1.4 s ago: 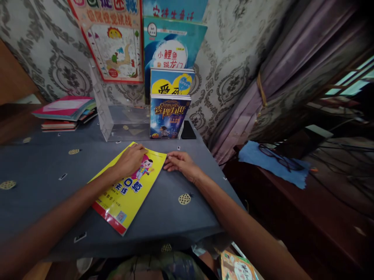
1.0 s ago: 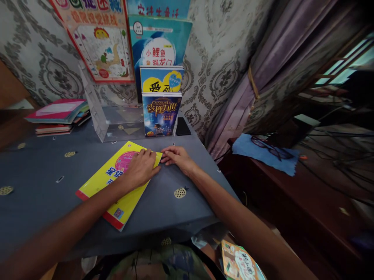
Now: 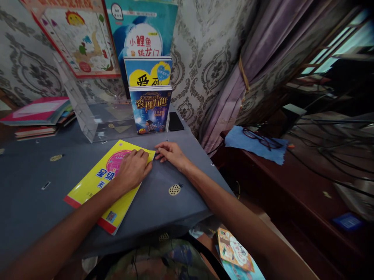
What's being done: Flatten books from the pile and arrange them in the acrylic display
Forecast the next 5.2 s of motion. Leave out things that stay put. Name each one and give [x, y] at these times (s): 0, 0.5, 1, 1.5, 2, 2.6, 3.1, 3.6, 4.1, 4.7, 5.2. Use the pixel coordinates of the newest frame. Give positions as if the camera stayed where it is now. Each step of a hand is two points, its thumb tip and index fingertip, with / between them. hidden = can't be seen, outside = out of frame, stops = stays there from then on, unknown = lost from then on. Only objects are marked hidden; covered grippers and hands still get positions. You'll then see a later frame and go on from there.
yellow math workbook: [112, 182] [113, 182] [125, 175] [123, 173] [119, 175] [115, 184] [113, 186] [116, 182] [120, 172] [122, 165] [125, 166]
left hand: [150, 161]/[147, 162] [147, 160]/[147, 161] [141, 155]/[147, 150] [141, 165]/[149, 161] [130, 223]/[143, 214] [131, 223]/[135, 213] [129, 223]/[135, 213] [116, 207]/[122, 196] [117, 203]/[115, 184] [118, 180]/[120, 174] [121, 177]/[123, 170]
right hand: [156, 150]/[153, 148] [153, 153]/[150, 158] [151, 147]/[148, 148] [147, 153]/[148, 149] [146, 156]/[147, 150] [147, 218]/[136, 212] [145, 219]/[134, 212] [137, 232]/[137, 221] [149, 197]/[146, 198] [139, 173]/[135, 170] [133, 148]/[134, 139]

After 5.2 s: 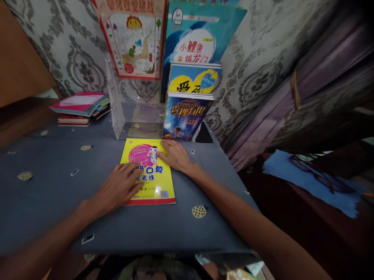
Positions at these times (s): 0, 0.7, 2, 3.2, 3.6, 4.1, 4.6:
yellow math workbook: [146, 169] [144, 169] [143, 170] [142, 170] [143, 171] [144, 168] [131, 179]
left hand: [142, 181]/[144, 174] [141, 181]/[143, 171] [126, 206]/[129, 194] [136, 201]/[136, 201] [138, 203]/[136, 202] [142, 172]/[143, 166] [140, 156]/[141, 151]
right hand: [157, 151]/[158, 142] [160, 197]/[153, 182] [163, 204]/[158, 192] [166, 195]/[162, 195] [166, 197]/[160, 196] [156, 157]/[154, 150] [150, 165]/[154, 159]

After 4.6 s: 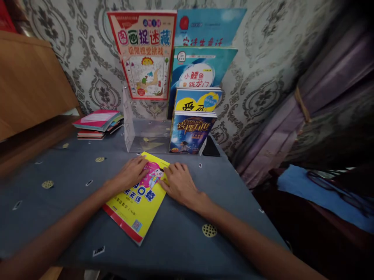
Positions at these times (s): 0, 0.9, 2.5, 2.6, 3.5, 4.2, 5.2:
yellow math workbook: [139, 192] [139, 193] [156, 160] [156, 156] [152, 174] [152, 159] [128, 31]
right hand: [157, 178]/[161, 172] [161, 191]/[167, 173] [175, 158]/[172, 154] [177, 156]/[173, 149] [167, 158]/[161, 164] [174, 151]/[173, 154] unknown

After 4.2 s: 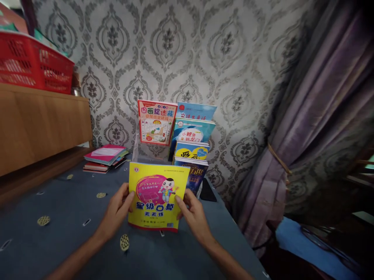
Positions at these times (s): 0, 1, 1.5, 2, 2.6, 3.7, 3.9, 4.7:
yellow math workbook: [156, 200] [151, 112] [153, 110] [154, 110] [153, 110] [157, 122] stops
left hand: [137, 191]/[135, 198] [134, 112]/[133, 108] [140, 108]/[139, 105] [142, 109]/[141, 106] [141, 109]/[139, 106] [148, 119]/[146, 114] [149, 119]/[148, 115] [144, 119]/[147, 115]

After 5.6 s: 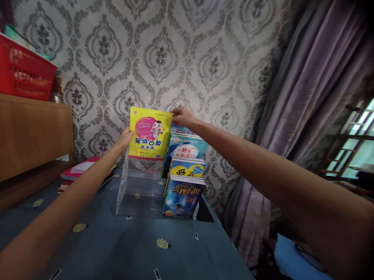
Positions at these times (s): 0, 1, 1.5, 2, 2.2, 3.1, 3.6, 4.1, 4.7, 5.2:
pink book: [82, 167] [82, 167] [88, 169] [88, 171] [88, 173] [82, 278] outside outside outside outside
left hand: [136, 132]/[137, 129] [134, 131]/[132, 131] [101, 185]/[98, 175] [94, 186]/[94, 176] [85, 190]/[90, 183] [92, 231]/[95, 217] [112, 252]/[119, 230] [166, 255]/[169, 237] [166, 249]/[170, 246] [166, 250]/[168, 250]
right hand: [172, 121]/[167, 118] [177, 115]/[171, 109] [147, 252]/[135, 254] [145, 254]/[137, 255] [146, 256]/[137, 258] [145, 259]/[136, 261] [146, 260]/[137, 259] [173, 248]/[163, 244] [172, 266]/[163, 249] [187, 250]/[180, 238]

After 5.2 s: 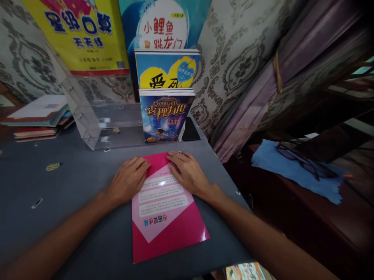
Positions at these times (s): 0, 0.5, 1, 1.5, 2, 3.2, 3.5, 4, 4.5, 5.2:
pink book: [163, 200] [162, 198] [162, 193] [160, 191] [161, 192] [160, 189] [160, 191] [159, 192] [121, 189] [120, 186]
left hand: [146, 169]/[150, 168] [149, 172]/[154, 166] [194, 251]/[199, 219] [187, 214]/[190, 189] [187, 210]/[193, 196] [137, 168]/[144, 162] [137, 168]/[144, 163] [136, 169]/[144, 162] [145, 162]/[148, 161] [154, 180]/[151, 170]
right hand: [169, 165]/[163, 158] [174, 161]/[164, 156] [175, 159]/[165, 155] [180, 149]/[173, 142] [179, 151]/[172, 144] [138, 219]/[126, 209] [146, 272]/[128, 255] [190, 240]/[175, 216] outside/[96, 261] [170, 176]/[160, 173]

